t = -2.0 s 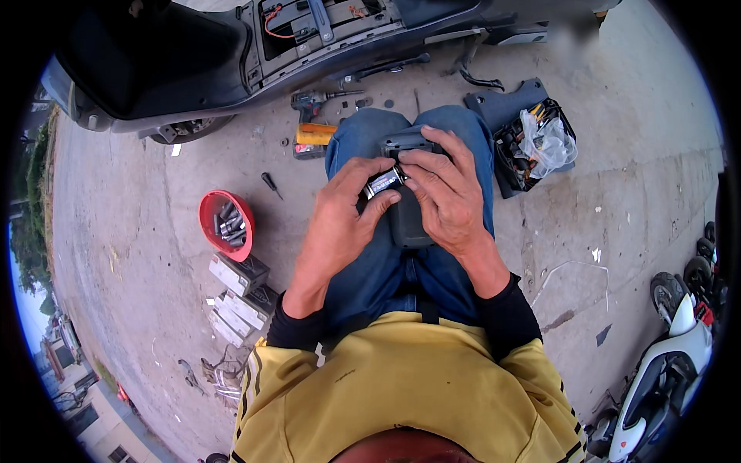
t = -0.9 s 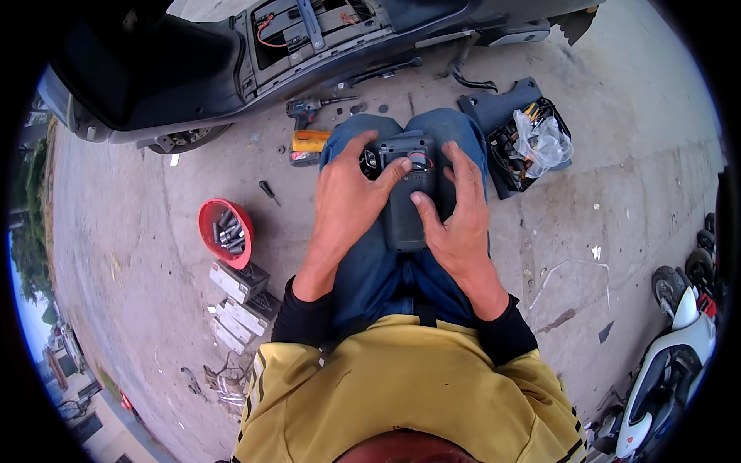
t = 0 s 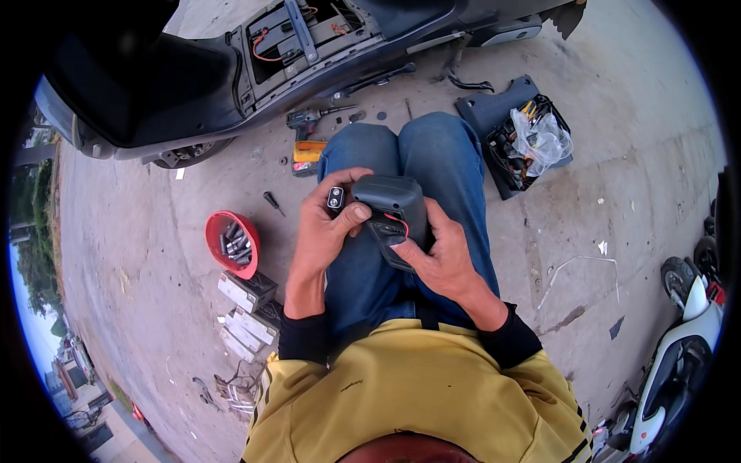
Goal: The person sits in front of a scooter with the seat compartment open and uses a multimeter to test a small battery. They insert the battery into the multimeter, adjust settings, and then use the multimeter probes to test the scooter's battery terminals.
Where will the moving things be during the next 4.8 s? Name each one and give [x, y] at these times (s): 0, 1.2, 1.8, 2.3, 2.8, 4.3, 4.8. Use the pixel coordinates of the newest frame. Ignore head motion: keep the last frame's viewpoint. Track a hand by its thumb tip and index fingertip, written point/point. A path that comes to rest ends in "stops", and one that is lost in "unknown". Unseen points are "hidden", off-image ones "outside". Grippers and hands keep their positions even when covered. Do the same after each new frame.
9-volt battery: [336, 199] [337, 200] [359, 205] [359, 208] [376, 226] [305, 131] [250, 94]
dark gray multimeter: [394, 218] [397, 216] [398, 220] [403, 215] [404, 211] [419, 189] [432, 177]
left hand: [373, 208]/[365, 175] [387, 205]/[362, 170] [389, 194]/[370, 182] [387, 189]/[375, 178] [397, 200]/[394, 184] [321, 128]/[312, 124] [257, 101]/[247, 92]
right hand: [390, 243]/[401, 197] [384, 230]/[410, 188] [403, 203]/[399, 184] [412, 196]/[404, 175] [411, 197]/[403, 179] [440, 161]/[424, 156] [454, 153]/[441, 145]

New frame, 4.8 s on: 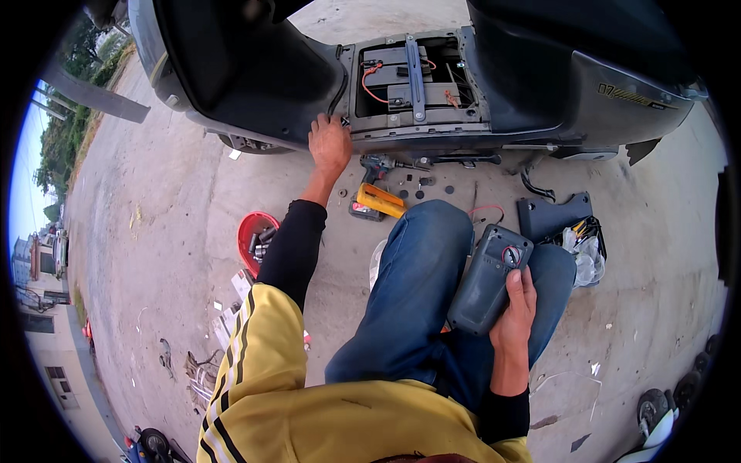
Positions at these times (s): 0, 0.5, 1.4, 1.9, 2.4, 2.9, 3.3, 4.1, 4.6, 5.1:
dark gray multimeter: [489, 280] [495, 276] [497, 282] [497, 270] [489, 272] [473, 285] [452, 268] [449, 277] [444, 270] [444, 269]
yellow rubber multimeter case: [381, 200] [381, 200] [381, 200] [380, 205] [393, 180] [470, 245] [492, 288] [444, 286] [439, 281] [439, 279]
left hand: [346, 129]/[340, 116] [400, 178]/[394, 165] [427, 218]/[412, 195] [370, 209]/[374, 193] [378, 200]/[399, 183] [455, 253]/[469, 212] [445, 285]/[461, 263] [440, 277]/[434, 216] [432, 279]/[422, 223] [442, 289]/[424, 228]
right hand: [516, 268]/[506, 253] [522, 266]/[509, 249] [524, 276]/[513, 258] [523, 267]/[514, 253] [517, 258]/[501, 248] [497, 263]/[480, 253] [483, 267]/[476, 255] [439, 302]/[470, 259] [435, 297]/[460, 262] [442, 295]/[454, 264]

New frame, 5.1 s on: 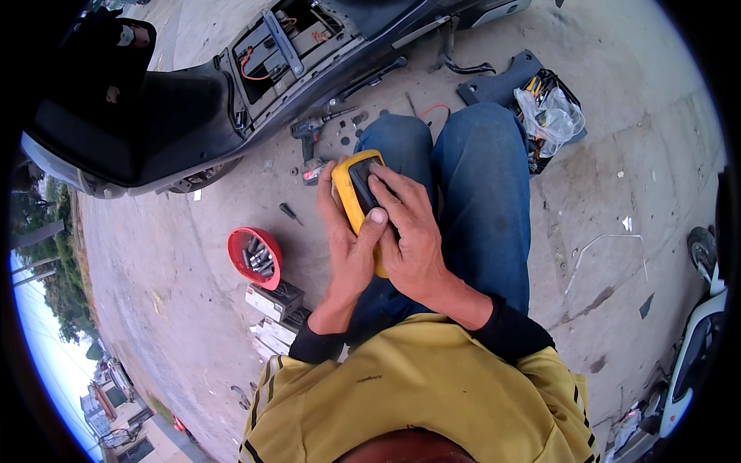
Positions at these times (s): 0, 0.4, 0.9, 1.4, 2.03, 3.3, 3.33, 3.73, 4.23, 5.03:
dark gray multimeter: [368, 191] [378, 216] [390, 216] [417, 189] [418, 185] [419, 172] [420, 173] [419, 172] [424, 168] [433, 166]
yellow rubber multimeter case: [352, 204] [351, 218] [359, 215] [390, 179] [395, 179] [390, 164] [390, 165] [396, 166] [406, 161] [414, 149]
left hand: [375, 211]/[333, 164] [361, 209]/[327, 164] [363, 202]/[341, 164] [427, 256]/[375, 192] [428, 246]/[380, 201] [388, 221]/[374, 192] [388, 223]/[375, 193] [399, 235]/[381, 191] [425, 225]/[394, 177] [420, 206]/[388, 173]
right hand: [380, 217]/[373, 181] [387, 203]/[402, 151] [369, 230]/[397, 153] [412, 163]/[415, 142] [415, 156]/[432, 137] [398, 167]/[450, 126] [398, 167]/[451, 126] [406, 154]/[441, 127] [411, 150]/[443, 125] [437, 118]/[415, 123]

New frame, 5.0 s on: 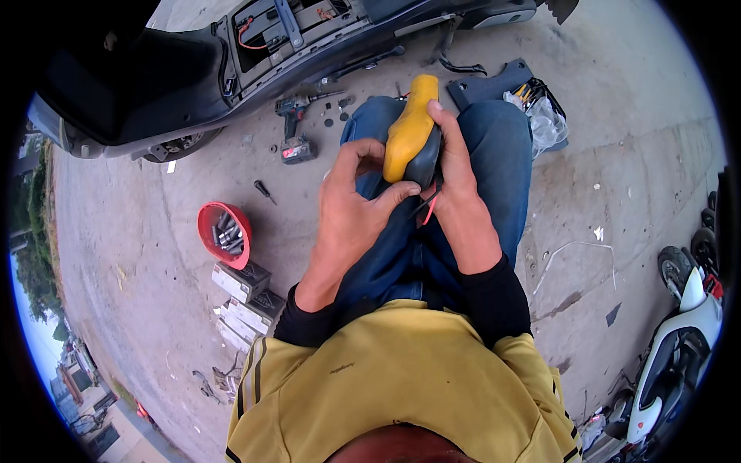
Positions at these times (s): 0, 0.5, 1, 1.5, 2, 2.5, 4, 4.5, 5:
dark gray multimeter: [425, 148] [417, 150] [418, 148] [416, 145] [407, 139] [405, 132] [415, 126] stops
yellow rubber multimeter case: [409, 128] [402, 130] [403, 128] [399, 127] [388, 125] [384, 118] [395, 116] [394, 116] [389, 111]
left hand: [409, 185]/[382, 148] [391, 173]/[370, 139] [389, 181]/[371, 142] [395, 189]/[377, 154] [373, 181]/[355, 140] [365, 185]/[351, 141] [390, 183]/[373, 156] [383, 178]/[369, 156] [367, 168]/[364, 160]
right hand: [435, 102]/[410, 106] [426, 109]/[410, 109] [426, 110]/[424, 113] [421, 103]/[426, 109] [408, 106]/[432, 106] [391, 114]/[440, 101] [422, 100]/[446, 95] [418, 102]/[451, 91] [413, 101]/[456, 95]

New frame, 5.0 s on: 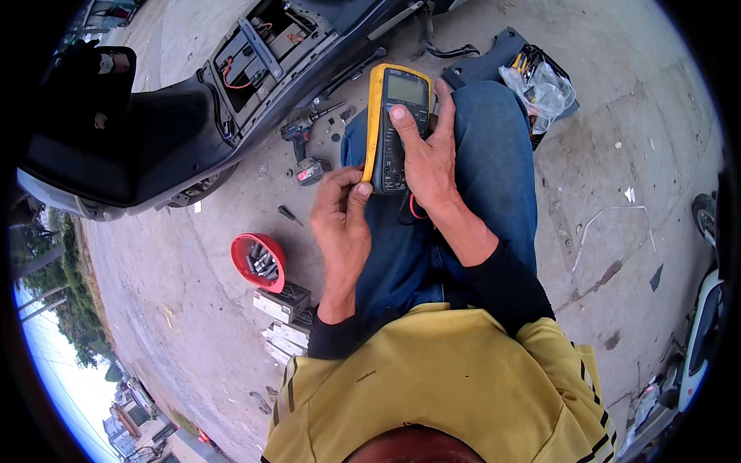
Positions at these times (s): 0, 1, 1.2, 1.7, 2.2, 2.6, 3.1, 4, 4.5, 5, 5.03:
dark gray multimeter: [401, 131] [394, 137] [391, 138] [384, 140] [384, 145] [400, 136] [403, 126] [407, 113] [401, 116] stops
yellow rubber multimeter case: [374, 123] [366, 132] [361, 133] [352, 136] [353, 144] [372, 133] [375, 126] [412, 120] [411, 128] [409, 124] [409, 122]
left hand: [366, 184]/[361, 177] [373, 179]/[364, 187] [366, 177]/[357, 187] [361, 191]/[352, 187] [378, 209]/[364, 197] [381, 204]/[366, 185] [385, 191]/[372, 176] [406, 177]/[374, 135] [407, 182]/[393, 137] [410, 174]/[386, 143] [409, 173]/[382, 138]
right hand: [392, 108]/[441, 87] [373, 127]/[428, 92] [370, 126]/[427, 92] [361, 133]/[424, 92] [362, 156]/[412, 97] [381, 132]/[427, 97] [387, 116]/[426, 93] [437, 88]/[384, 93] [442, 94]/[385, 95] [432, 90]/[374, 93] [432, 91]/[376, 94]

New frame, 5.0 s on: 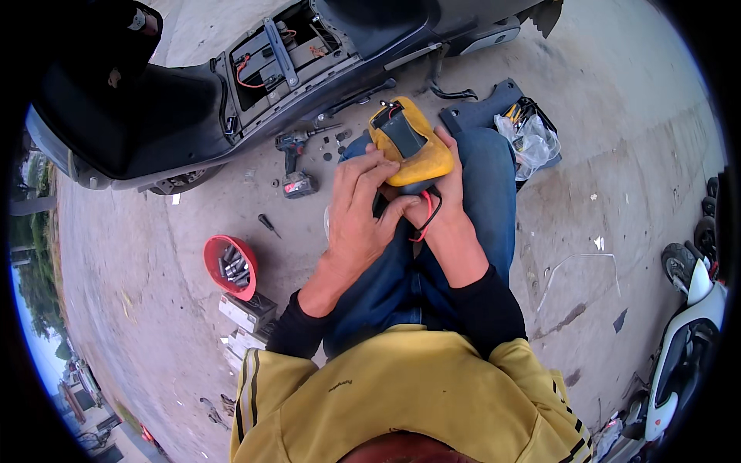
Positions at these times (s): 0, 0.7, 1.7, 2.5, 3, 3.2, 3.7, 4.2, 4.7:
dark gray multimeter: [409, 144] [407, 131] [406, 103] [341, 184] [374, 223] [375, 218] [350, 196] [353, 194] [311, 201]
yellow rubber multimeter case: [416, 154] [420, 130] [374, 97] [348, 156] [378, 198] [373, 193] [353, 170] [335, 175] [305, 178]
left hand: [408, 200]/[393, 164] [402, 189]/[392, 151] [402, 146]/[367, 93] [329, 196]/[329, 168] [330, 230]/[317, 186] [364, 234]/[360, 174] [340, 222]/[337, 156] [343, 226]/[335, 153] [314, 239]/[304, 159]
right hand: [440, 130]/[389, 123] [449, 120]/[396, 117] [381, 146]/[449, 74] [387, 208]/[377, 155] [395, 245]/[379, 190] [386, 242]/[384, 187] [359, 197]/[369, 154] [340, 215]/[353, 172] [307, 230]/[323, 191]

